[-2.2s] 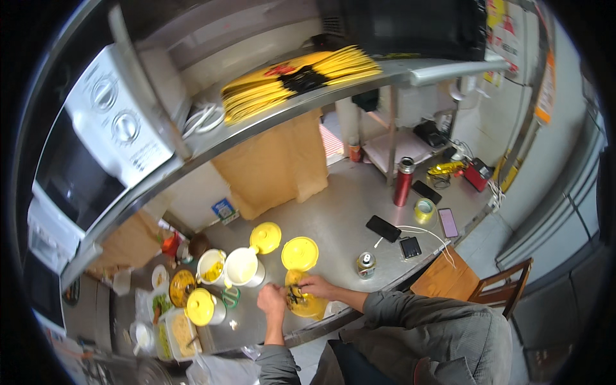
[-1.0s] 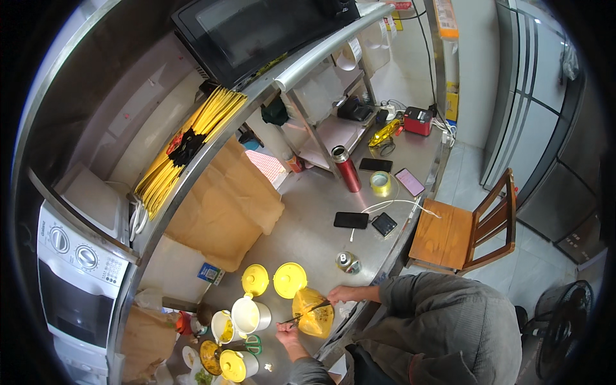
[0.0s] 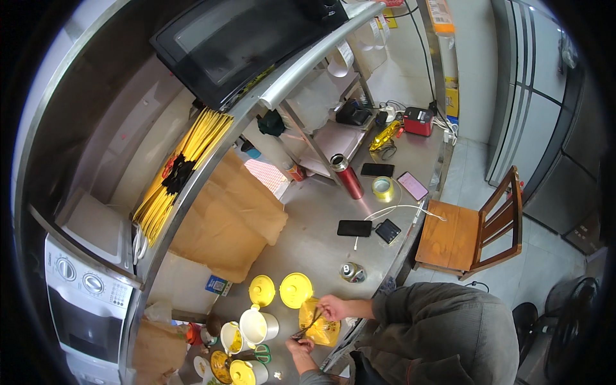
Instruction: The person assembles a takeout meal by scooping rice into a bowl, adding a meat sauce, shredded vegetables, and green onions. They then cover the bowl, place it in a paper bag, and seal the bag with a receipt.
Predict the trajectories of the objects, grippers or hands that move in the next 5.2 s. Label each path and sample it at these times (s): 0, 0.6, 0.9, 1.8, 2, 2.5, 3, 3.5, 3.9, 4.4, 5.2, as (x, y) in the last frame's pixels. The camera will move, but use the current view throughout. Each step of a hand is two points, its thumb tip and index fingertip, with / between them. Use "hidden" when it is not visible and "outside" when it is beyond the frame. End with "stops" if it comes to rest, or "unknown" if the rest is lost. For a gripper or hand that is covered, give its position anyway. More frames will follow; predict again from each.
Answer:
white printed receipt: hidden hidden hidden (375, 149) (391, 189) (392, 233) (386, 265) (414, 229) (410, 218) (428, 217) (412, 215)
left hand: (299, 329)/(301, 331) (289, 318)/(293, 318) (295, 323)/(297, 325) (449, 232)/(453, 215) (451, 239)/(448, 220) (376, 300)/(366, 277) (384, 251)/(379, 247) (411, 210)/(409, 210) (415, 209)/(412, 209) (421, 218)/(413, 211) (421, 218)/(417, 223)
right hand: (321, 301)/(326, 302) (325, 300)/(321, 294) (360, 193)/(357, 170) (378, 148)/(376, 146) (391, 179)/(389, 179) (398, 234)/(392, 230) (418, 258)/(414, 258) (438, 199)/(435, 202) (437, 205)/(431, 212) (434, 216)/(428, 217) (438, 219)/(431, 223)

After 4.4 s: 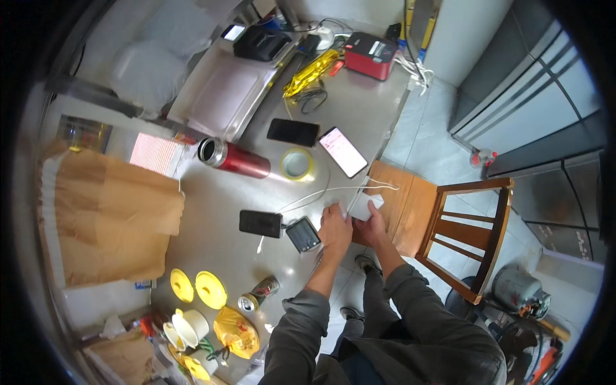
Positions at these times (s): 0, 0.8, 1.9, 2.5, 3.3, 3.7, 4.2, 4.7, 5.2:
white printed receipt: (362, 206) (334, 216) (216, 344) (226, 347) (235, 341) stops
left hand: (350, 216)/(338, 203) (347, 224)/(342, 226) (219, 344)/(211, 340) (210, 337)/(213, 331) (220, 335)/(218, 325) (223, 328)/(225, 323) (219, 329)/(223, 326) (216, 329)/(221, 330) (221, 332)/(224, 331)
right hand: (371, 200)/(363, 198) (376, 206)/(367, 205) (230, 322)/(226, 317) (225, 332)/(226, 329) (223, 328)/(225, 327) (225, 330)/(227, 328) (225, 330)/(226, 329) (226, 331)/(228, 330) (238, 333)/(227, 327)

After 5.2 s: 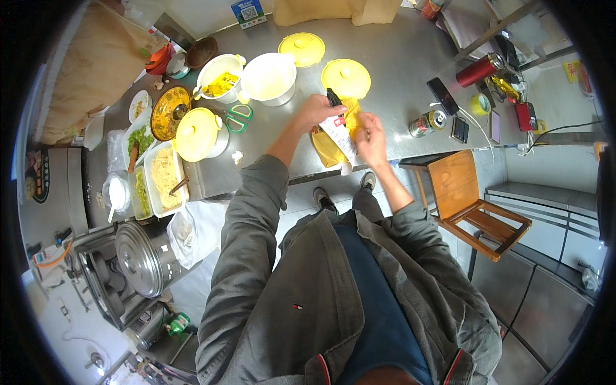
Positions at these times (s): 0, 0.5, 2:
yellow takeout bag with black handles: (335, 136) (363, 129) (406, 3)
large brown paper curtain: (335, 11) (335, 11) outside
left hand: (346, 115)/(338, 118) (368, 95)/(382, 91) outside
right hand: (358, 133)/(354, 116) (367, 110)/(365, 102) outside

